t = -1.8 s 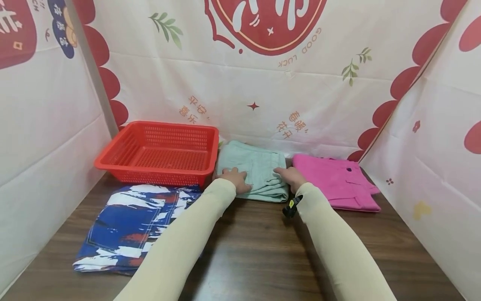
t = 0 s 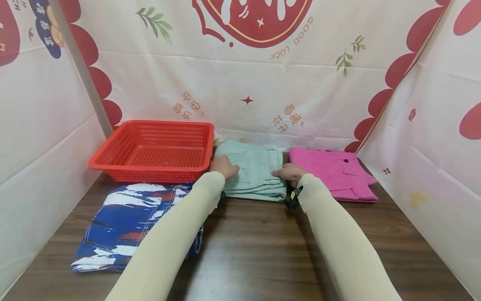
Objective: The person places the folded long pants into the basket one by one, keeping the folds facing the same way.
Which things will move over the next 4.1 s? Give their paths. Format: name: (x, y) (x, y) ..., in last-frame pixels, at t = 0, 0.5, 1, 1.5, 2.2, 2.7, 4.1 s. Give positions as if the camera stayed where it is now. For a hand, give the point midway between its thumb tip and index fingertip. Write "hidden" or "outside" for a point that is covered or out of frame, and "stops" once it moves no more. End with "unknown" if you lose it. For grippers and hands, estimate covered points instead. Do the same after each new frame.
left hand: (240, 164) (230, 164) (230, 156) (231, 174) (228, 168) (232, 166) (239, 149)

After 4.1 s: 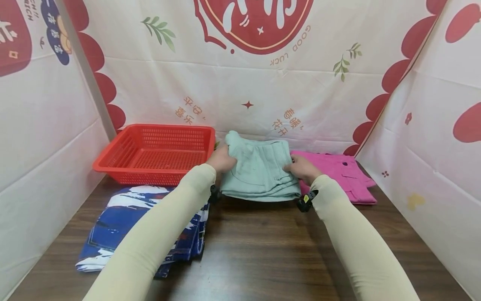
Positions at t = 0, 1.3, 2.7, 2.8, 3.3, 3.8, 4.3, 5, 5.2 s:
folded mint green pants: (258, 168) (250, 159) (223, 149) (221, 148) (210, 145) (202, 138) (195, 135) (183, 133) (179, 131)
left hand: (239, 152) (226, 148) (198, 139) (195, 138) (184, 136) (174, 130) (167, 126) (154, 123) (151, 121)
right hand: (291, 165) (288, 153) (264, 143) (263, 142) (251, 139) (243, 134) (239, 130) (227, 129) (224, 128)

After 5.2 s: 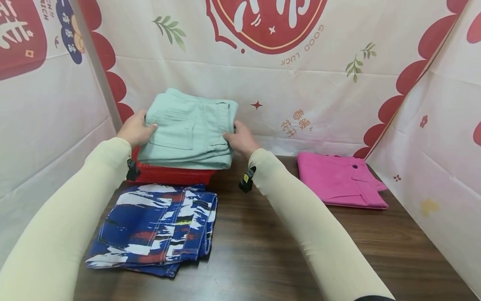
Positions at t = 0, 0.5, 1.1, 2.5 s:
folded mint green pants: (189, 130) (182, 130) (178, 127) (174, 130)
left hand: (161, 120) (154, 120) (148, 120) (144, 126)
right hand: (233, 128) (227, 129) (222, 129) (216, 135)

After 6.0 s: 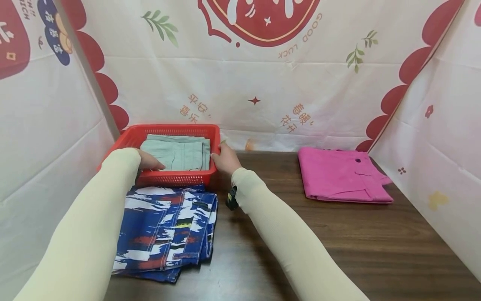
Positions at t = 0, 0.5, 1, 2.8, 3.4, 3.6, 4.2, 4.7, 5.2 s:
folded mint green pants: (176, 154) (178, 154) (178, 154) (186, 155) (181, 156) (183, 155) (179, 156) stops
left hand: (169, 169) (173, 165) (183, 138) (190, 147) (175, 156) (181, 155) (192, 149) (213, 142) (254, 170)
right hand: (222, 152) (222, 152) (222, 151) (224, 151) (224, 151) (223, 151) (223, 151) (224, 150) (259, 154)

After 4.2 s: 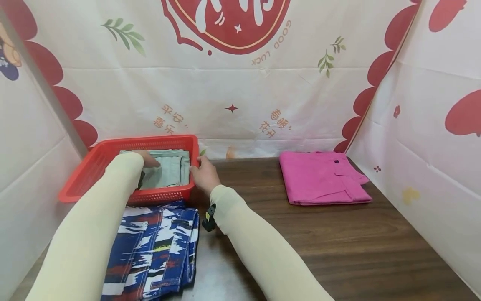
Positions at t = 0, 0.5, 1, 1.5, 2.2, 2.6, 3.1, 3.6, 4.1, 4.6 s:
folded bright pink pants: (322, 178) (322, 178) (322, 178) (322, 178) (320, 176) (318, 179) (315, 185) (307, 192) stops
left hand: (168, 161) (189, 153) (233, 180) (267, 189) (269, 182) (280, 182) (287, 182) (292, 191) (288, 194) (288, 195)
right hand: (201, 162) (202, 161) (239, 161) (317, 163) (334, 181) (331, 184) (329, 191) (327, 196) (325, 197) (344, 179)

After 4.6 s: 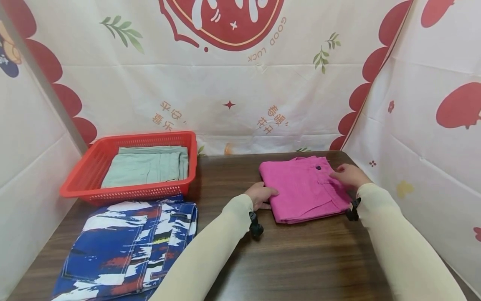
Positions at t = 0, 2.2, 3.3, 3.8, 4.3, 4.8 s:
folded bright pink pants: (304, 189) (305, 189) (290, 174) (283, 168) (273, 165) (262, 163)
left hand: (285, 190) (283, 189) (264, 172) (254, 164) (245, 159) (234, 157)

